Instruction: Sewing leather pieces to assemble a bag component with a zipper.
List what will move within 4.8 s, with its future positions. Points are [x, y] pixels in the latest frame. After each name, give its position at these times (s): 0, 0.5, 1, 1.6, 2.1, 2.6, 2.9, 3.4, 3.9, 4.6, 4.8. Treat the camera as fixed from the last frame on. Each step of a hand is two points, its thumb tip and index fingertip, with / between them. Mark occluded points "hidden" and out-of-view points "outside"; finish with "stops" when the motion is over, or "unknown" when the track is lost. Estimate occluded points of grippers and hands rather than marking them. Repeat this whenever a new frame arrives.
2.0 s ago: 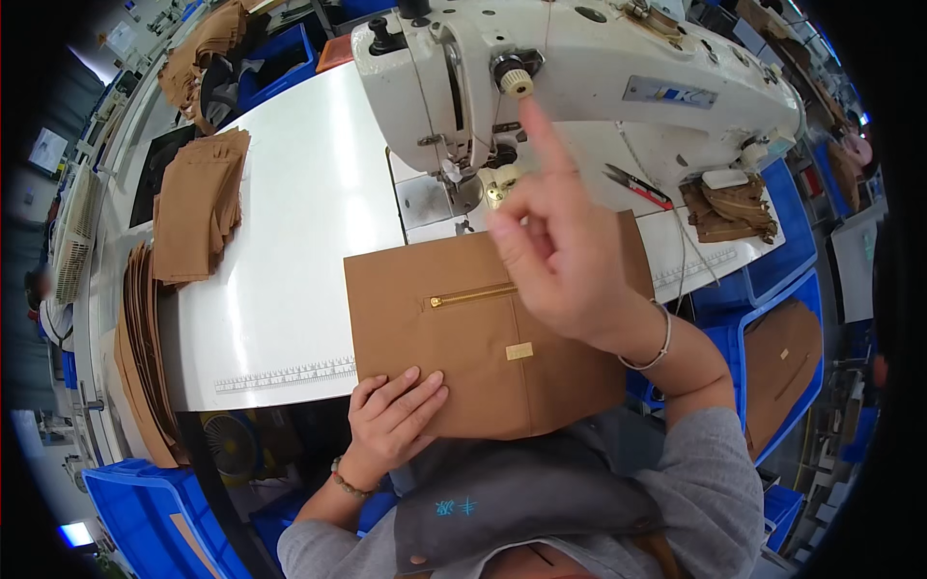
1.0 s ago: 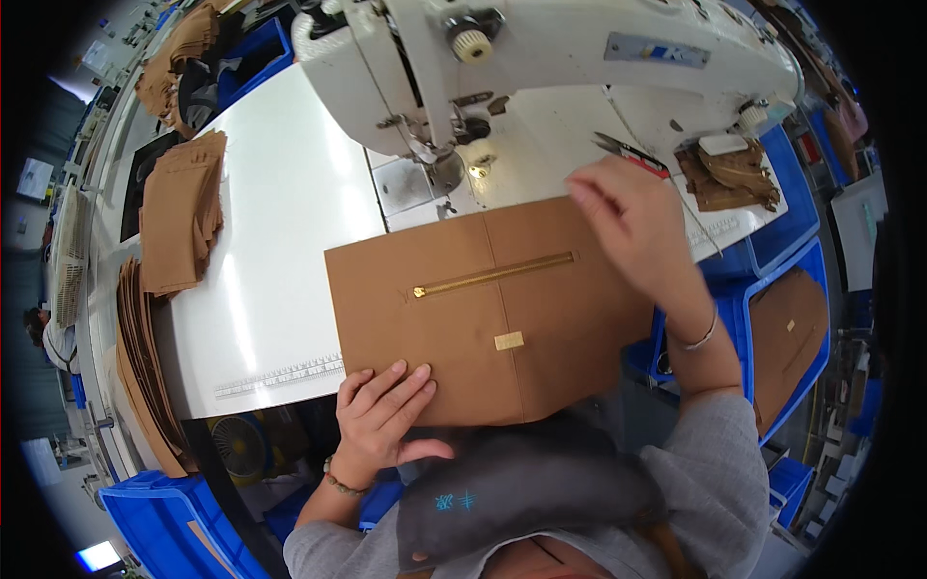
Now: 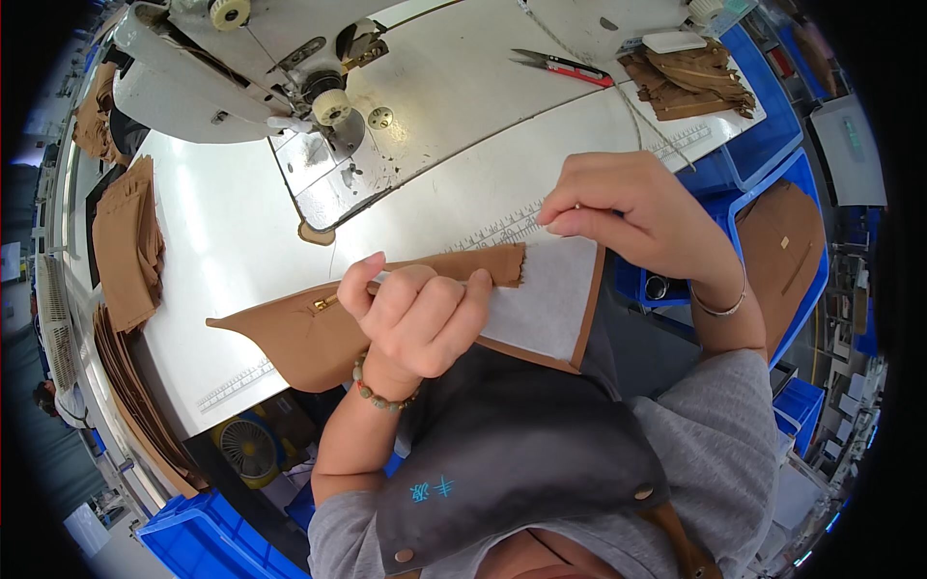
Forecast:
brown leather panel with sewn zipper: [398, 307] [393, 307] [405, 298] [434, 250] [540, 233] [784, 260] [798, 234] stops
brown zipper with gold teeth: hidden hidden hidden hidden hidden hidden hidden hidden [711, 176] [440, 166] [429, 194]
left hand: [459, 284]/[476, 281] [460, 279]/[477, 275] [471, 249]/[477, 233] [418, 224]/[399, 152] [325, 329]/[305, 323] [305, 293]/[296, 271] [314, 289]/[309, 269] [318, 291]/[319, 271] [350, 273]/[338, 247] [324, 157]/[319, 135] [323, 181]/[324, 146]
right hand: [554, 235]/[555, 226] [545, 233]/[544, 228] [540, 198]/[535, 191] [591, 97]/[580, 94] [645, 195]/[657, 181] [825, 270]/[837, 278] [743, 102]/[737, 85] [714, 87]/[713, 78] [689, 104]/[686, 84] [411, 113]/[411, 100] [406, 136]/[377, 125]

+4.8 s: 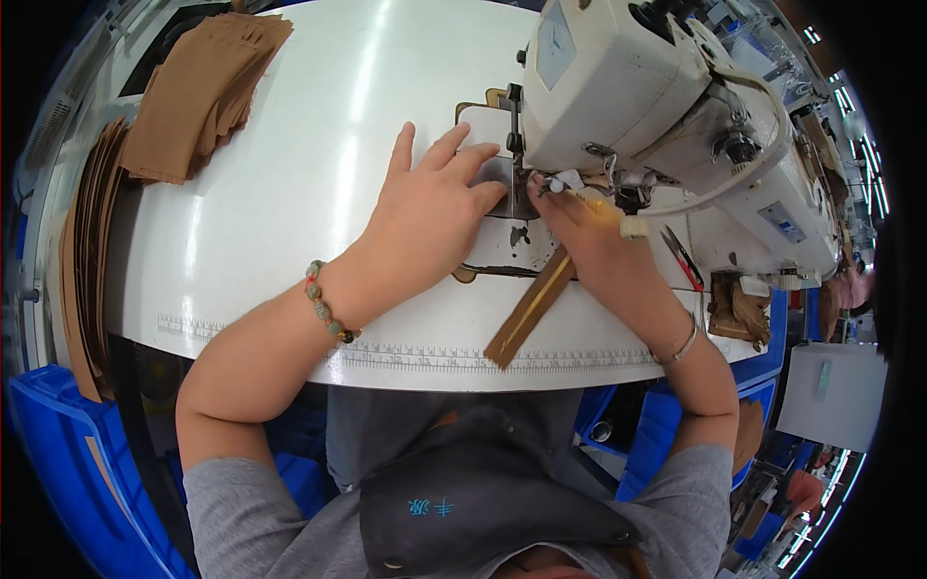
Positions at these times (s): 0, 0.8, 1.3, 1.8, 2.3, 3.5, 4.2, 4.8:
brown zipper with gold teeth: [545, 287] [520, 339] [511, 328] [551, 341] [560, 343] [553, 320] [556, 310] [549, 312]
small brown rectangular lining piece: hidden hidden hidden [194, 89] [335, 201] [513, 311] stops
left hand: [466, 207]/[492, 179] [491, 204]/[500, 169] [465, 176]/[492, 148] [192, 151]/[186, 104] [330, 284]/[340, 256] [457, 242]/[486, 217] [468, 276]/[506, 226] [483, 276]/[504, 221]
right hand: [559, 229]/[544, 201] [511, 330]/[503, 316] [519, 295]/[514, 280] [567, 321]/[562, 306] [574, 318]/[571, 306] [537, 282]/[521, 254] [544, 267]/[533, 237] [542, 261]/[526, 235]

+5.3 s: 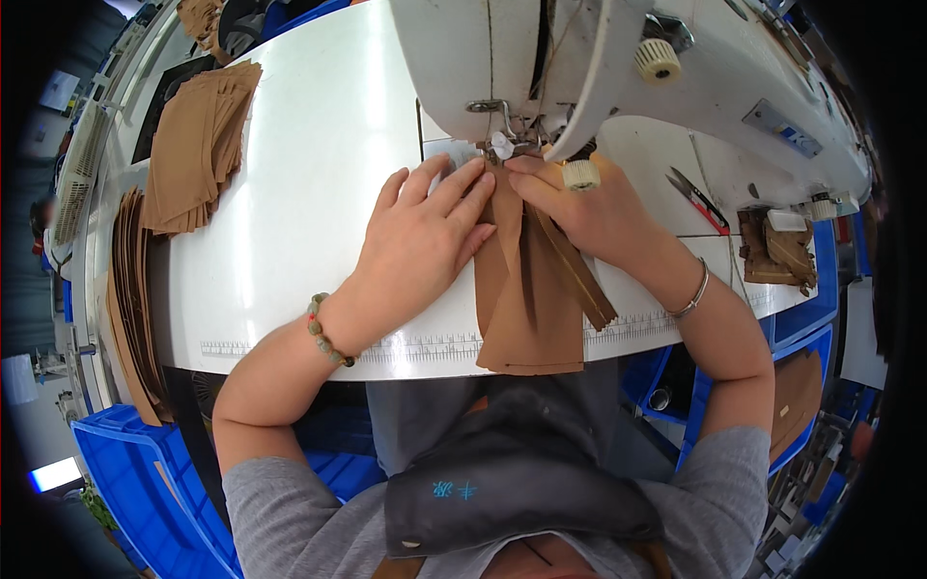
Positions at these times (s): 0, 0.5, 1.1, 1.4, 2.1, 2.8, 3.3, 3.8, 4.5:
brown zipper with gold teeth: [568, 261] [544, 356] [526, 383] [529, 334] [520, 275] [517, 274] [517, 272] [515, 268] [526, 267]
small brown rectangular lining piece: [527, 269] [524, 262] [531, 268] [531, 255] [541, 266] [538, 267] [539, 269] [538, 272] [548, 271]
left hand: [475, 231]/[487, 177] [476, 400]/[497, 367] [500, 274]/[498, 193] [489, 284]/[495, 207] [499, 298]/[485, 200] [496, 300]/[482, 201] [502, 303]/[479, 198] [507, 301]/[481, 193] [515, 292]/[491, 185]
right hand: [537, 196]/[509, 173] [537, 362]/[507, 337] [535, 399]/[518, 363] [540, 333]/[528, 307] [528, 249]/[508, 226] [517, 233]/[506, 207] [518, 241]/[504, 200] [517, 241]/[505, 194] [530, 236]/[517, 190]

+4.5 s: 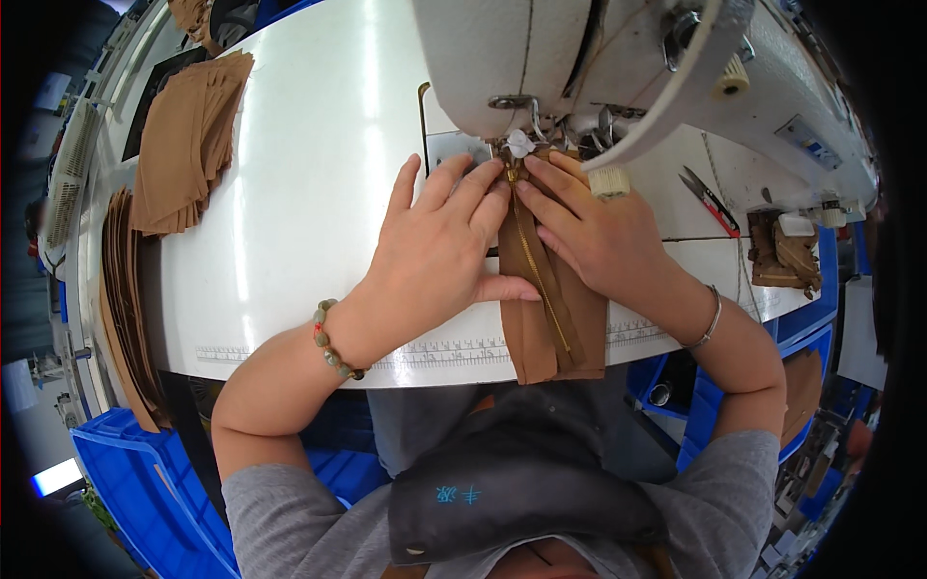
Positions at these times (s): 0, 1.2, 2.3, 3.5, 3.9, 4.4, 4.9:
brown zipper with gold teeth: [535, 268] [527, 260] [518, 264] [524, 260] [526, 256] [515, 262] [519, 277]
small brown rectangular lining piece: [558, 272] [555, 267] [556, 265] [559, 262] [559, 258] [552, 262] [577, 326]
brown leather panel with zipper slot: hidden hidden hidden [109, 310] [110, 310] [101, 343] [464, 345]
left hand: [523, 294]/[499, 181] [514, 363]/[512, 320] [521, 329]/[524, 248] [122, 317]/[115, 317] [119, 320]/[114, 315] [84, 303]/[72, 268] [526, 391]/[560, 307]
right hand: [539, 235]/[525, 186] [553, 292]/[542, 273] [537, 391]/[520, 377] [534, 274]/[517, 192] [532, 279]/[519, 193] [519, 288]/[511, 197] [522, 261]/[513, 192]

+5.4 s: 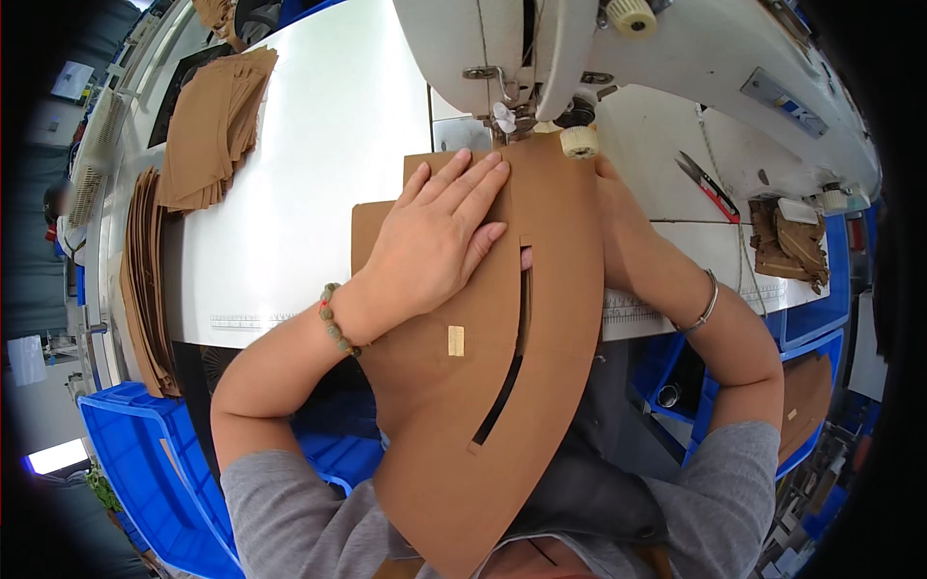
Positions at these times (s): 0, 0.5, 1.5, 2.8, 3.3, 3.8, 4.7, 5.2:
brown zipper with gold teeth: [524, 261] [523, 257] [513, 246] stops
small brown rectangular lining piece: hidden hidden [599, 315] [598, 315] [597, 312] [599, 273] [595, 306] [599, 302]
brown leather panel with zipper slot: [485, 330] [482, 325] [467, 256] stops
left hand: [493, 229]/[499, 166] [494, 217]/[499, 159] [482, 204]/[486, 150] [474, 205]/[495, 164] [468, 204]/[496, 166] [494, 209]/[500, 166] [499, 219]/[495, 163] [503, 217]/[499, 162]
right hand: [521, 254]/[514, 180] [522, 261]/[523, 188] [539, 234]/[504, 188] [539, 232]/[509, 185] [541, 227]/[508, 187] [579, 200]/[578, 183] [520, 238]/[518, 178] [523, 237]/[521, 177]

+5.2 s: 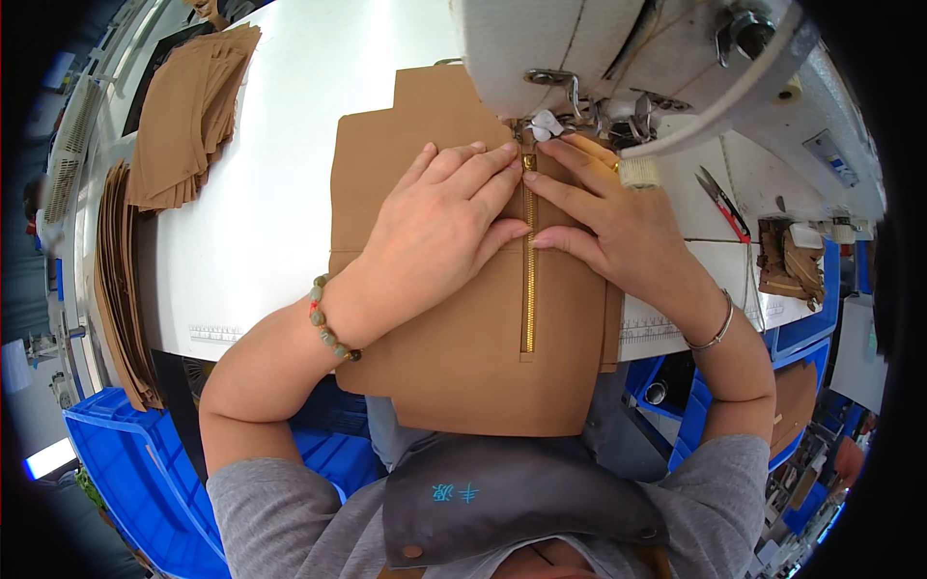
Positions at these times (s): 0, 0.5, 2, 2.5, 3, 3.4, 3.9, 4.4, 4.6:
brown zipper with gold teeth: [530, 256] [531, 252] [529, 249] [526, 249] [527, 235] [527, 224] [528, 215] stops
small brown rectangular lining piece: [613, 321] [615, 319] [616, 319] [613, 324] [614, 313] [617, 310] [618, 302] [614, 300] [616, 263]
brown leather panel with zipper slot: [475, 261] [477, 255] [477, 255] [475, 257] [478, 244] [479, 235] stops
left hand: [514, 225]/[512, 163] [513, 225]/[518, 163] [509, 238]/[511, 167] [509, 265]/[512, 171] [511, 245]/[513, 155] [514, 236]/[511, 152] [512, 228]/[511, 154] [501, 386]/[516, 291] [492, 368]/[518, 306]
right hand: [535, 247]/[535, 182] [537, 245]/[535, 177] [542, 233]/[546, 173] [533, 270]/[534, 190] [528, 249]/[535, 173] [531, 241]/[538, 167] [530, 235]/[540, 166] [571, 261]/[597, 219] [612, 304]/[624, 296]

